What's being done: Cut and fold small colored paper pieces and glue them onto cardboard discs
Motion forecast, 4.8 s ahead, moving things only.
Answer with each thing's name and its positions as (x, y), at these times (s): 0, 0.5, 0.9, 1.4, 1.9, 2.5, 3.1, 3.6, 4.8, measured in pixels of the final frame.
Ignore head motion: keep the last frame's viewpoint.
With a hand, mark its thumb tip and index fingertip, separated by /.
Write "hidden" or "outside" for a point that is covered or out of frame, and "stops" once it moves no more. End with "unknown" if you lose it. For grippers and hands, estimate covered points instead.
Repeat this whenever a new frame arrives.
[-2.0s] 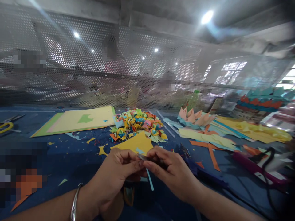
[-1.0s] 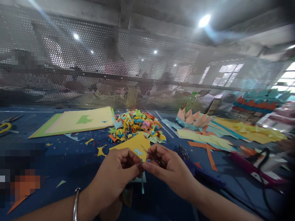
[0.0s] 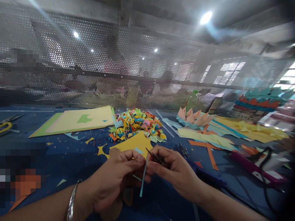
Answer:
light blue paper strip: (143, 180) (144, 188) (143, 171) (145, 164) (145, 177) (138, 166) (140, 161) hidden (148, 164)
dark thread snips: (158, 160) (160, 160) (159, 159) (157, 159) (155, 159) (158, 159) hidden hidden (157, 168)
left hand: (147, 158)/(145, 167) (152, 169)/(144, 171) (151, 165)/(140, 165) (150, 167)/(144, 170) (147, 162)/(143, 169) (141, 153)/(137, 161) (148, 162)/(139, 162) (150, 172)/(146, 178) (152, 170)/(146, 178)
right hand: (147, 165)/(151, 168) (150, 166)/(152, 169) (148, 163)/(150, 166) (147, 164)/(147, 164) (146, 162)/(146, 163) (155, 158)/(154, 156) (148, 182)/(138, 178) (146, 169)/(143, 170) (153, 157)/(150, 157)

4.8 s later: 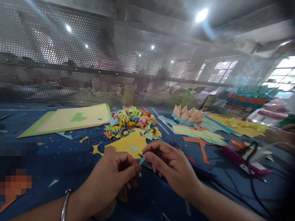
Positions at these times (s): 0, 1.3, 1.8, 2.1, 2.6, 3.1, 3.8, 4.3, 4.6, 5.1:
light blue paper strip: (142, 161) (130, 150) (129, 149) (128, 148) (127, 147) (126, 146) (126, 147) (130, 161) (128, 163) (128, 165)
thin blue paintbrush: (149, 200) (149, 200) (149, 200) (149, 200) hidden hidden hidden (143, 154) (146, 152) (146, 155)
left hand: (145, 167)/(140, 175) (133, 152)/(127, 147) (132, 152)/(129, 150) (132, 151)/(128, 149) (130, 150)/(127, 149) (129, 147)/(126, 146) (130, 150)/(127, 148) (136, 152)/(132, 156) (134, 145)/(128, 161) (135, 155)/(131, 163)
right hand: (146, 154)/(144, 154) (152, 150)/(154, 155) (195, 166)/(189, 163) (182, 157)/(177, 155) (161, 169)/(155, 166) (147, 195)/(146, 193) (162, 172)/(160, 174) (151, 160)/(152, 163) (152, 163)/(152, 165) (152, 163)/(152, 165)

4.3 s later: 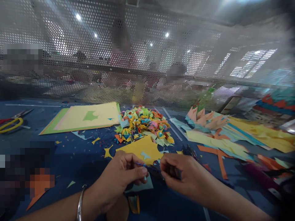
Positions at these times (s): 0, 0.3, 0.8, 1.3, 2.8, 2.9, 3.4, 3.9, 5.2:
thin blue paintbrush: (159, 170) (162, 168) (163, 173) (163, 175) (164, 179) (164, 179) (165, 181) (164, 182) (163, 176)
left hand: (152, 168)/(146, 170) (149, 160)/(143, 175) (151, 172)/(145, 178) (148, 171)/(147, 176) (148, 178)/(148, 171) (149, 179)/(149, 166) (149, 182)/(151, 166) (149, 178)/(148, 176) (145, 174)/(142, 165)
right hand: (166, 174)/(167, 178) (167, 178)/(167, 182) (167, 178)/(168, 181) (164, 178)/(163, 182) (163, 178)/(165, 188) (164, 179)/(164, 189) (163, 180)/(165, 189) (163, 182)/(166, 192) (164, 175)/(165, 182)

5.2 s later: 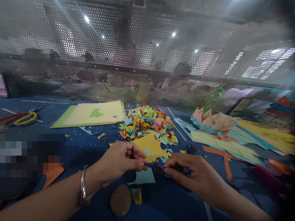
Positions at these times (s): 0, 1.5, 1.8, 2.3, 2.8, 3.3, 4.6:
light blue paper strip: hidden (135, 148) (134, 147) (140, 151) (144, 156) stops
thin blue paintbrush: (164, 168) (165, 170) (166, 167) (185, 141) (198, 161) (196, 162) (195, 164)
left hand: (147, 166)/(144, 158) (140, 150)/(136, 145) (140, 148)/(136, 144) (146, 154)/(142, 151) (149, 158)/(144, 156) stops
right hand: (165, 168)/(167, 176) (164, 173)/(168, 182) (165, 166)/(165, 175) (177, 153)/(176, 155) (173, 162)/(167, 160) (172, 163)/(166, 160) (172, 166)/(166, 162)

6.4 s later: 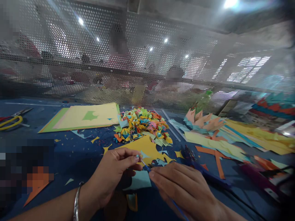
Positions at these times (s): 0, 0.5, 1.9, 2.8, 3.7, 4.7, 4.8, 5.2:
thin blue paintbrush: (172, 201) (168, 204) (165, 207) (153, 191) (149, 181) hidden hidden hidden
folded yellow and blue paper piece: (132, 201) (132, 201) (132, 201) (132, 201) (136, 196) (146, 173) stops
left hand: (143, 156)/(142, 158) (144, 158)/(138, 152) (136, 149)/(134, 155) (131, 167)/(125, 173) (130, 186)/(138, 194) (142, 169)/(138, 174) (142, 170)/(138, 175) (143, 171)/(140, 177)
right hand: (165, 187)/(151, 179) (164, 189)/(149, 179) (161, 193)/(150, 182) (154, 194)/(148, 193) (153, 187)/(147, 188) (152, 185)/(151, 181) (152, 184)/(151, 183) (153, 181)/(152, 182)

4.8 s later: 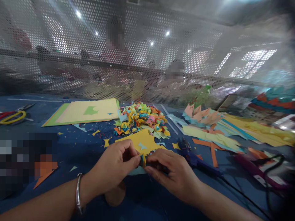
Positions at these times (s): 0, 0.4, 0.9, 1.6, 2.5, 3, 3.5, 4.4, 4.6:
folded yellow and blue paper piece: (143, 160) (145, 161) (148, 161) (148, 163) (146, 163) (146, 163) (140, 158) (141, 171) (141, 171)
left hand: (139, 158)/(135, 162) (141, 158)/(138, 164) (148, 171)/(143, 169) (148, 168)/(145, 163) (141, 167)/(148, 166) (139, 162)/(145, 167) (144, 157)/(139, 152) (143, 161)/(143, 156) (145, 159)/(141, 154)
right hand: (148, 169)/(147, 168) (149, 166)/(148, 167) (154, 163)/(151, 166) (154, 164)/(149, 167) (153, 165)/(152, 169) (151, 165)/(147, 167) (148, 166)/(144, 169) (147, 171)/(141, 169) (148, 172)/(142, 169)

